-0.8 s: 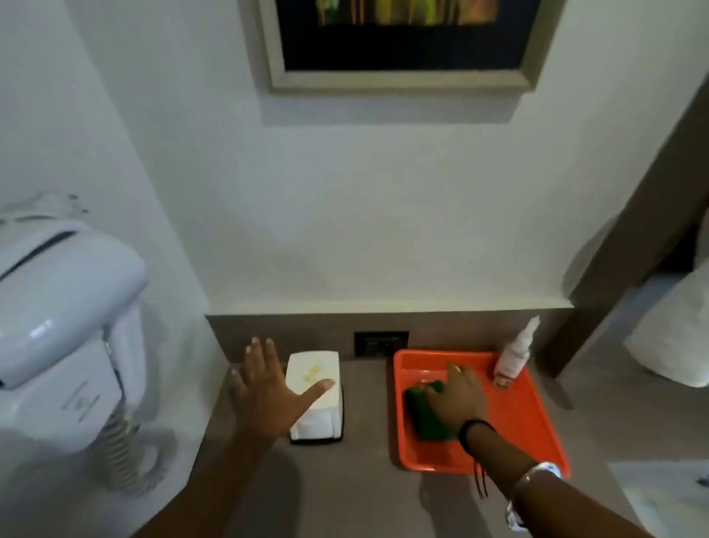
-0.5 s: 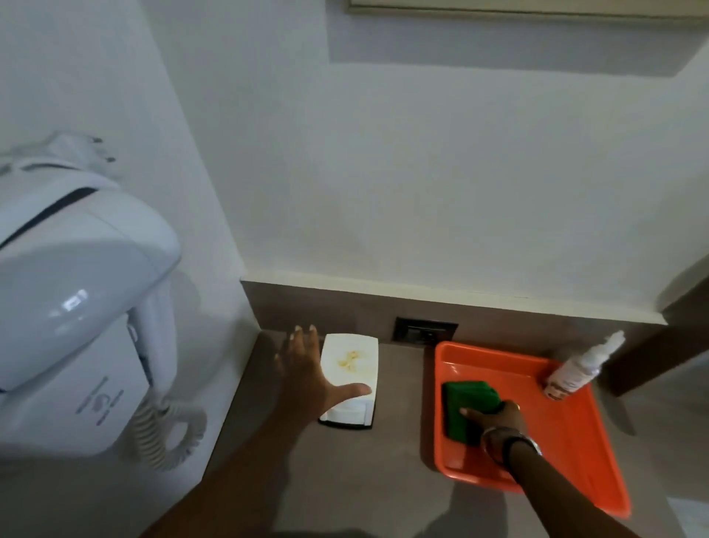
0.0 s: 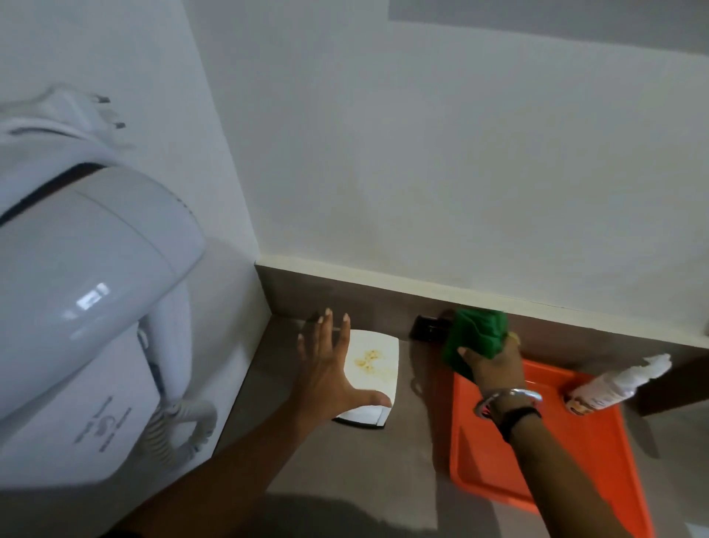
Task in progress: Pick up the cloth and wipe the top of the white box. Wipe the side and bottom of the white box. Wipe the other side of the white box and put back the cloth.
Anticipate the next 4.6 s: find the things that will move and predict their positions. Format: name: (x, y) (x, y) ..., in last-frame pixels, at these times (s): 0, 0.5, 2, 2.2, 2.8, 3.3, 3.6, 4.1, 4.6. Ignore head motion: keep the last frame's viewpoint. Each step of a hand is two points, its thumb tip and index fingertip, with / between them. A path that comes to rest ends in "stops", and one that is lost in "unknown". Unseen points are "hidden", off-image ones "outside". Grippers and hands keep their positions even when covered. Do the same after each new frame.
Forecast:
green cloth: (475, 339) (375, 358) (415, 391) (408, 373) (405, 374) (406, 410) (451, 455) (433, 442) (364, 423)
white box with black base: (366, 377) (366, 377) (366, 377) (366, 377) (366, 377) (360, 374) (365, 378) (355, 387) (356, 378)
left hand: (390, 400)/(346, 316) (383, 391)/(334, 315) (408, 430)/(398, 327) (401, 433)/(401, 328) (398, 439)/(400, 326) (369, 428)/(398, 328) (398, 402)/(377, 321) (410, 342)/(350, 299) (399, 355)/(368, 309)
right hand: (462, 352)/(480, 339) (358, 409)/(354, 353) (410, 388)/(409, 368) (420, 359)/(400, 349) (411, 367)/(411, 357) (396, 431)/(409, 397) (458, 473)/(450, 433) (421, 447)/(440, 427) (331, 428)/(381, 421)

